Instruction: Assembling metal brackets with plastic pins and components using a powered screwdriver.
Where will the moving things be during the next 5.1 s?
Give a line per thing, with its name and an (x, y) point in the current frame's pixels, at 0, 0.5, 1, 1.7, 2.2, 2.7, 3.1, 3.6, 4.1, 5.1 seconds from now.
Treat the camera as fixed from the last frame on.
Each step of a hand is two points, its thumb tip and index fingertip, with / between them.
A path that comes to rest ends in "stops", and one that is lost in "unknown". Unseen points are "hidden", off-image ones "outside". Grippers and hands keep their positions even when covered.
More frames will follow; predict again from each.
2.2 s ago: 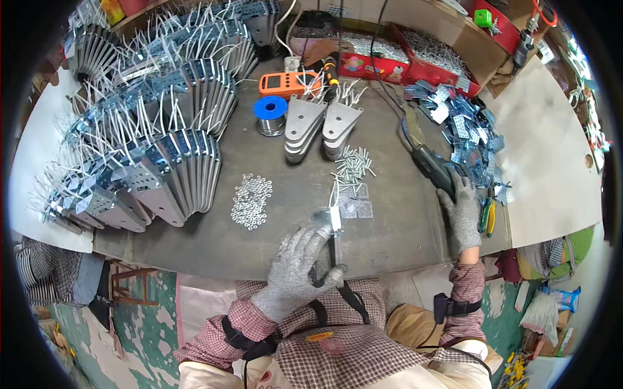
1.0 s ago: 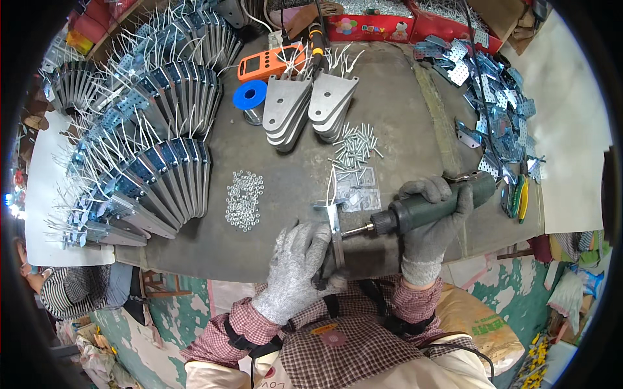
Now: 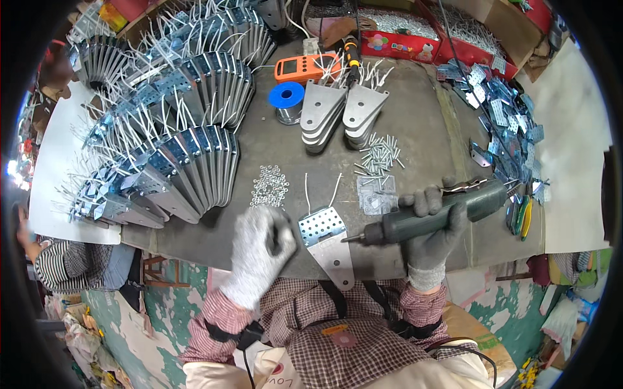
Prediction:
dark green electric screwdriver: (440, 214) (446, 211) (449, 212) (450, 214) (449, 214) (449, 214) (449, 215) (450, 218) (454, 213) (429, 204)
gray wired bracket with blue plates: (328, 245) (345, 240) (357, 240) (358, 241) (358, 242) (359, 243) (358, 244) (359, 242) (347, 242) (338, 232)
left hand: (281, 234)/(280, 223) (322, 245)/(315, 236) (337, 246)/(336, 239) (342, 240)/(341, 234) (354, 245)/(343, 239) (362, 249)/(351, 237) (347, 253)/(352, 236) (356, 252)/(355, 234) (345, 250)/(334, 227) (343, 262)/(330, 223)
right hand: (464, 207)/(446, 177) (477, 201)/(464, 177) (481, 203)/(468, 179) (485, 204)/(474, 183) (481, 201)/(471, 186) (479, 201)/(468, 195) (479, 201)/(467, 190) (483, 203)/(472, 200) (476, 196)/(465, 182) (459, 188)/(443, 172)

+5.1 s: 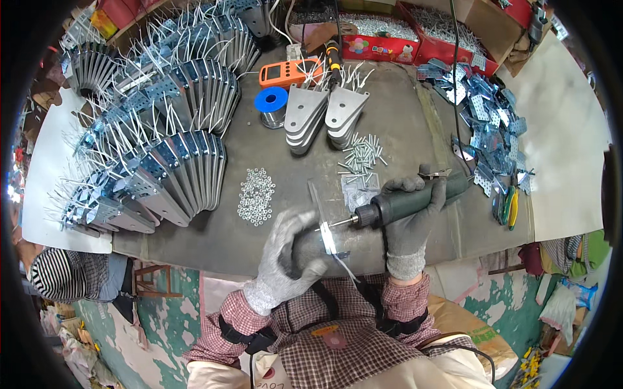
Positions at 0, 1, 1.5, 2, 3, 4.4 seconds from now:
dark green electric screwdriver: (414, 199) (412, 200) (414, 200) (419, 201) (450, 161) (460, 173)
gray wired bracket with blue plates: (325, 231) (326, 231) (330, 230) (330, 233) (356, 224) hidden
left hand: (331, 259)/(317, 221) (275, 191)/(273, 181) (322, 238)/(315, 234) (323, 242)/(324, 227) (355, 254)/(354, 224) (159, 231)/(189, 205)
right hand: (443, 182)/(425, 168) (442, 180)/(425, 167) (443, 181)/(428, 177) (447, 183)/(429, 188) (452, 185)/(462, 153) (259, 254)/(269, 179)

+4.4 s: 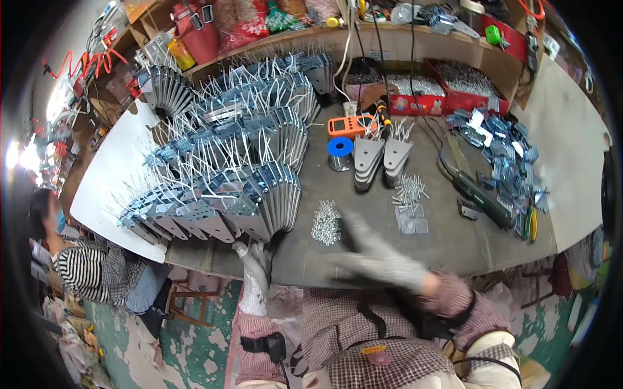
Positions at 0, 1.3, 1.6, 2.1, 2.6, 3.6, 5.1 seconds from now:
stack of assembled wired brackets: (265, 202) (149, 58) (167, 72) (174, 79) (172, 77) (176, 84) (176, 84)
gray triangular wired bracket: (367, 156) hidden hidden hidden hidden (374, 156) (396, 261)
left hand: (234, 242)/(259, 228) (161, 103)/(168, 92) (178, 90)/(182, 85) (184, 94)/(186, 90) (189, 97)/(188, 92) (376, 171)/(361, 155) (408, 273)/(402, 226)
right hand: (333, 263)/(343, 205) (129, 83)/(167, 75) (161, 80)/(198, 81) (168, 81)/(210, 89) (172, 81)/(203, 84) (406, 227)/(399, 220) (424, 247)/(423, 238)

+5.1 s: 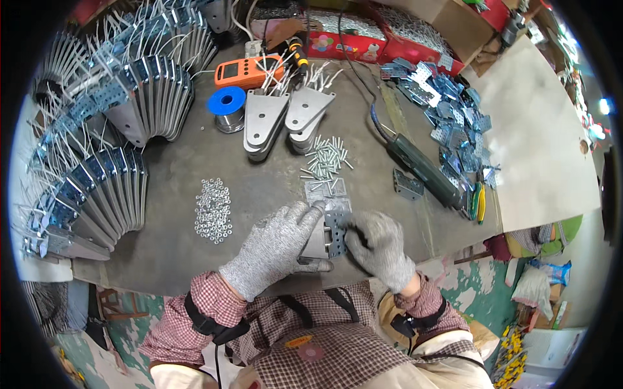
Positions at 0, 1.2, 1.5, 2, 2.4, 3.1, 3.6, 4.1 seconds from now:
gray triangular wired bracket: (313, 238) (317, 238) (317, 238) (316, 233) (319, 235) (411, 247) (410, 238) (324, 266)
blue perforated metal plate: (336, 234) (338, 237) (335, 242) (342, 226) (342, 229) (415, 233) (415, 218) hidden
blue perforated metal plate: (408, 185) (408, 185) (408, 185) (408, 185) (408, 185) (408, 185) (315, 234) (311, 234)
left hand: (328, 267)/(315, 205) (336, 260)/(318, 205) (335, 260)/(319, 203) (332, 260)/(317, 198) (331, 259)/(331, 201) (396, 238)/(400, 220) (315, 239)/(313, 203) (301, 243)/(306, 208)
right hand: (347, 233)/(345, 222) (335, 231)/(322, 210) (342, 228)/(327, 205) (341, 196)/(328, 185) (355, 228)/(342, 214) (387, 261)/(393, 241) (403, 244)/(420, 221) (327, 266)/(310, 224)

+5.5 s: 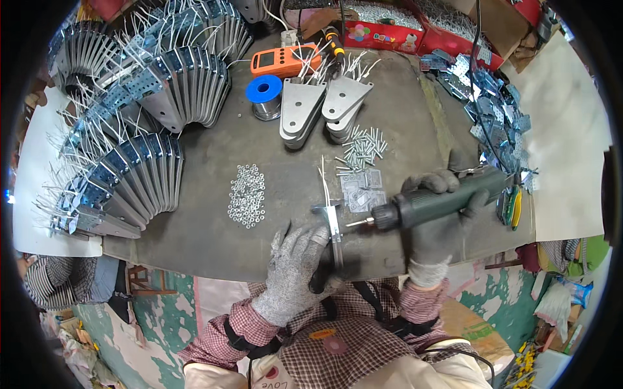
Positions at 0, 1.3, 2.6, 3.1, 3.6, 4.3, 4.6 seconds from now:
dark green electric screwdriver: (440, 199) (427, 207) stops
left hand: (339, 276)/(323, 227) (264, 205)/(265, 193) (333, 254)/(324, 238) (323, 252)/(325, 236) stops
right hand: (482, 192)/(459, 164) (466, 191)/(450, 171) (463, 189)/(448, 183) (460, 190)/(442, 171) (461, 188)/(443, 177) (459, 187)/(439, 173) (460, 188)/(441, 178)

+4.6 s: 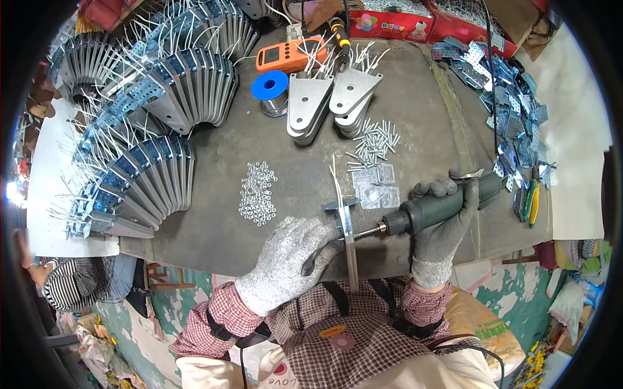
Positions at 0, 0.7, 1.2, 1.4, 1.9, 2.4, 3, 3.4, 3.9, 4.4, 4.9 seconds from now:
dark green electric screwdriver: (441, 205) (442, 203) (444, 207) (444, 203) (437, 202) (446, 203) (433, 196) (433, 195) (431, 195) stops
gray triangular wired bracket: (349, 247) (351, 244) (348, 245) (341, 248) (340, 248) (343, 247) (334, 222) stops
blue perforated metal plate: (349, 220) (351, 220) (346, 221) (337, 219) (336, 221) (338, 217) (348, 240) stops
blue perforated metal plate: (342, 220) (344, 220) (339, 223) (329, 221) (327, 221) (331, 218) (339, 242) stops
left hand: (332, 250)/(333, 237) (330, 254)/(335, 235) (343, 250)/(339, 230) (337, 256)/(325, 229) (330, 254)/(325, 236) (333, 251)/(327, 235) (285, 207)/(287, 189) (293, 201)/(289, 191) (326, 238)/(316, 233) (326, 240)/(319, 234) (349, 264)/(329, 215)
right hand: (476, 184)/(457, 173) (475, 182)/(459, 174) (480, 188)/(464, 177) (473, 183)/(456, 169) (463, 180)/(447, 168) (473, 185)/(457, 169) (469, 176)/(447, 157) (466, 174)/(446, 157) (464, 174)/(445, 161) (462, 176)/(444, 167) (462, 175)/(443, 161)

